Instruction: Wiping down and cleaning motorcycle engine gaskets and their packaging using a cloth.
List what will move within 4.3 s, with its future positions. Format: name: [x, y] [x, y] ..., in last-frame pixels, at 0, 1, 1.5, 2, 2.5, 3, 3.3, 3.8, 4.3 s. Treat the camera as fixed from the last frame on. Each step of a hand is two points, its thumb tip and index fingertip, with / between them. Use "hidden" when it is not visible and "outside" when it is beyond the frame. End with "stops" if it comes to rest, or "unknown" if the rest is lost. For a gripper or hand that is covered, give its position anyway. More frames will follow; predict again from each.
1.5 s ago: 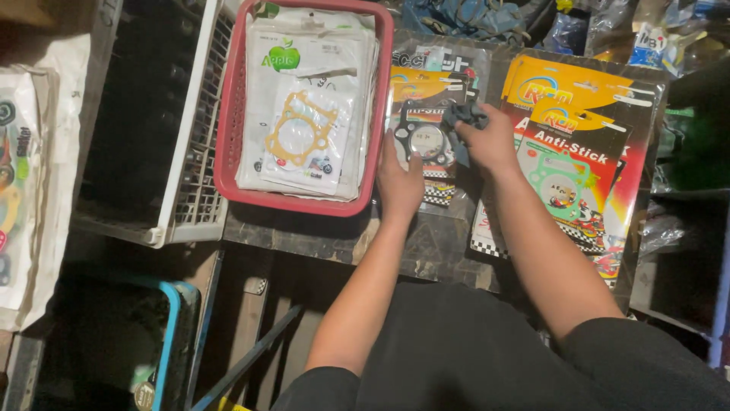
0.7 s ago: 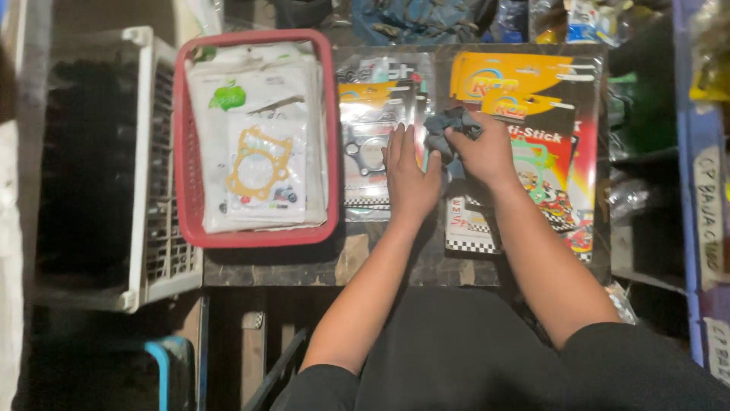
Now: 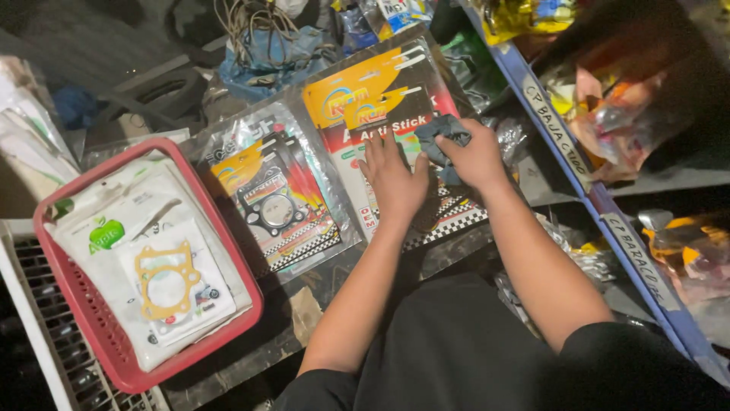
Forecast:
grey cloth: [440, 139] [420, 142] [377, 130] [409, 103] [391, 182] [416, 143] [420, 152] [410, 154] [401, 167]
green gasket in Anti-Stick pack: [411, 154] [406, 154] [405, 160] [401, 166] [404, 159] stops
left hand: [424, 158]/[389, 130] [384, 156]/[370, 139] [376, 170]/[362, 145] [382, 176]/[361, 147] [362, 162]/[356, 145] [366, 162]/[361, 144] [370, 163]/[364, 145] stops
right hand: [438, 139]/[444, 130] [414, 157]/[431, 119] [393, 162]/[375, 136] [411, 132]/[401, 109] [400, 201]/[386, 182] [414, 171]/[404, 151] [426, 171]/[418, 159] [424, 176]/[412, 147] [406, 189]/[400, 170]

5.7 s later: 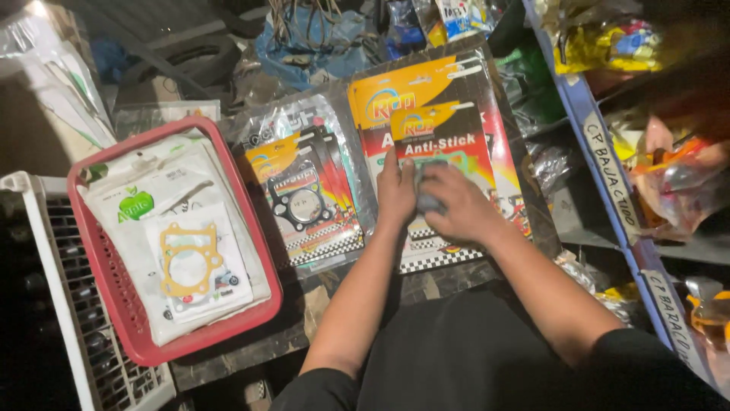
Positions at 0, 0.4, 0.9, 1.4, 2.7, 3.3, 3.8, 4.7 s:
grey cloth: [428, 188] [432, 198] [460, 168] [451, 152] [471, 159] [423, 198] [422, 213] [447, 156]
right hand: [424, 212]/[417, 188] [436, 220]/[420, 202] [470, 184]/[461, 168] [450, 182]/[439, 155] [469, 183]/[473, 160] [422, 223]/[413, 207] [416, 241]/[420, 220] [451, 175]/[446, 160]

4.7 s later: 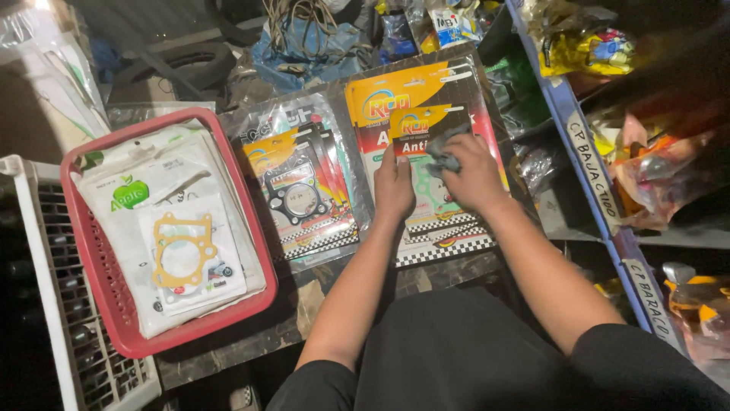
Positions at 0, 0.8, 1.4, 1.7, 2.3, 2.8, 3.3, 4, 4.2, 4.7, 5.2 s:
grey cloth: [443, 152] [420, 105] [419, 148] [470, 152] [461, 166] [385, 173] [351, 180] [338, 189] [347, 187] [441, 172] [475, 172]
green gasket in Anti-Stick pack: [435, 168] [436, 166] [437, 164] [434, 159] [409, 153] [333, 172] [301, 186] [291, 188] [291, 188] [305, 195] [305, 195]
left hand: [402, 161]/[401, 142] [402, 160]/[399, 137] [399, 161]/[396, 137] [398, 155]/[396, 133] [374, 157]/[357, 133] [319, 188]/[288, 173] [310, 194]/[270, 187] [319, 198]/[279, 189] [331, 192]/[290, 181] [422, 174]/[387, 149] [455, 177]/[424, 149]
right hand: [446, 171]/[442, 155] [425, 132]/[417, 108] [433, 176]/[416, 155] [456, 158]/[471, 141] [447, 165]/[447, 157] [381, 173]/[387, 162] [354, 188]/[361, 176] [342, 201]/[346, 179] [348, 198]/[350, 172] [437, 179]/[446, 158] [469, 177]/[483, 157]

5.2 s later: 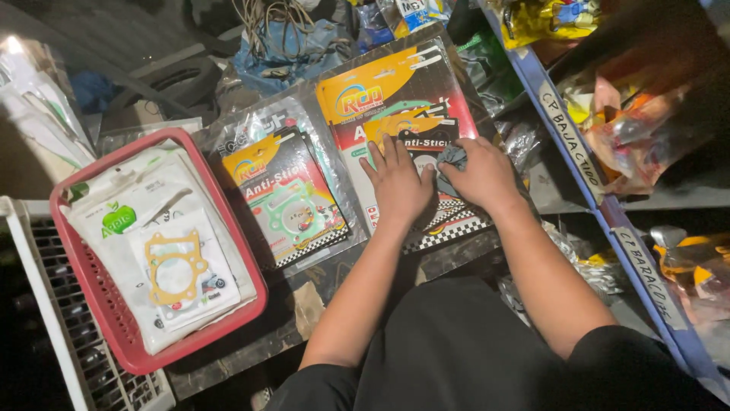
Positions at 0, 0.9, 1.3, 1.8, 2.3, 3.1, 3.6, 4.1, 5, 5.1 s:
grey cloth: [451, 162] [406, 176] [408, 163] [455, 130] [424, 164] [427, 131] [407, 181] [432, 137] [417, 215] [431, 202]
black gasket in Anti-Stick pack: [433, 174] [427, 172] [422, 185] [421, 176] [423, 184] [424, 178] [427, 177] [425, 180] stops
left hand: [431, 169]/[398, 144] [397, 179]/[393, 155] [400, 174]/[398, 154] [403, 170]/[397, 154] [399, 169]/[397, 156] [391, 165]/[401, 155] [387, 163]/[398, 156] stops
right hand: [445, 168]/[458, 146] [419, 209]/[407, 178] [419, 188]/[405, 164] [456, 150]/[459, 120] [431, 176]/[420, 161] [438, 154]/[432, 123] [423, 204]/[396, 186] [436, 163]/[432, 134] [426, 221]/[402, 212] [444, 211]/[427, 207]

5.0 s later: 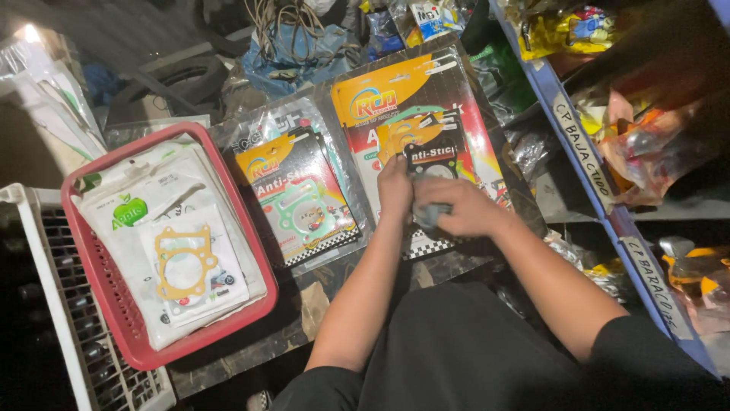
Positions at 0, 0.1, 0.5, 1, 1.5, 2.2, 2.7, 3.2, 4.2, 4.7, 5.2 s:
grey cloth: [429, 210] [444, 197] [440, 183] [418, 164] [422, 172] [435, 165] [435, 171] [485, 146] [491, 130] [430, 135] [441, 184]
left hand: [401, 159]/[410, 154] [400, 160]/[409, 153] [403, 160]/[411, 155] [402, 161]/[415, 160] [404, 160]/[416, 160] [404, 158]/[417, 163] [408, 160]/[420, 167] [405, 156]/[418, 156] [441, 171]/[408, 151] [403, 155]/[396, 145] [400, 159]/[390, 149]
right hand: [437, 216]/[414, 207] [457, 206]/[439, 202] [450, 200]/[433, 178] [420, 193]/[413, 168] [426, 202]/[421, 181] [441, 190]/[432, 171] [451, 182]/[438, 173] [484, 159]/[481, 140] [476, 131]/[496, 106] [445, 163]/[425, 140] [463, 190]/[449, 188]

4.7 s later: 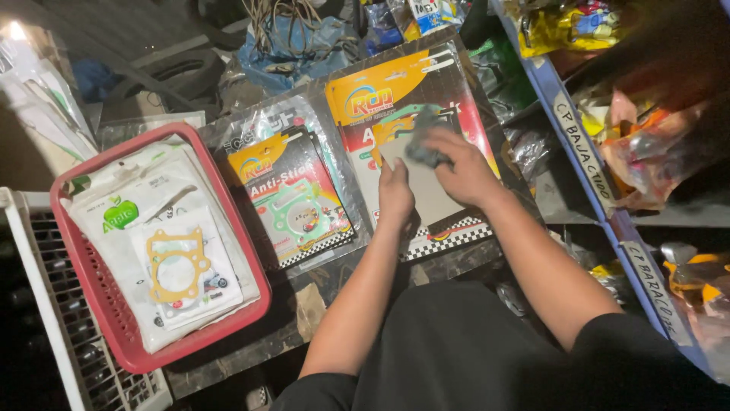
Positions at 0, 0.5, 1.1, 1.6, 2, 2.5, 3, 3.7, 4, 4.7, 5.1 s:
grey cloth: [425, 140] [437, 189] [424, 156] [430, 187] [421, 174] [497, 165] [455, 183] [447, 176] [403, 179] [306, 191] [306, 195]
black gasket in Anti-Stick pack: [427, 178] [424, 173] [425, 175] [424, 171] [424, 172] [453, 159] [440, 171] [405, 169] [355, 170] [265, 206] [264, 206]
left hand: [398, 161]/[391, 150] [396, 165]/[386, 154] [397, 163]/[386, 154] [396, 164]/[384, 156] [394, 162]/[392, 151] [435, 162]/[399, 147] [434, 165]/[430, 142] [381, 176]/[371, 158] [342, 196]/[310, 175] [306, 220]/[285, 201] [314, 218]/[291, 206]
right hand: [441, 168]/[420, 145] [459, 195]/[445, 193] [436, 183]/[417, 169] [451, 196]/[436, 201] [435, 195]/[414, 190] [495, 156]/[483, 139] [443, 176]/[442, 154] [434, 166]/[434, 162] [386, 168]/[391, 160] [301, 187]/[300, 178] [304, 188]/[303, 178]

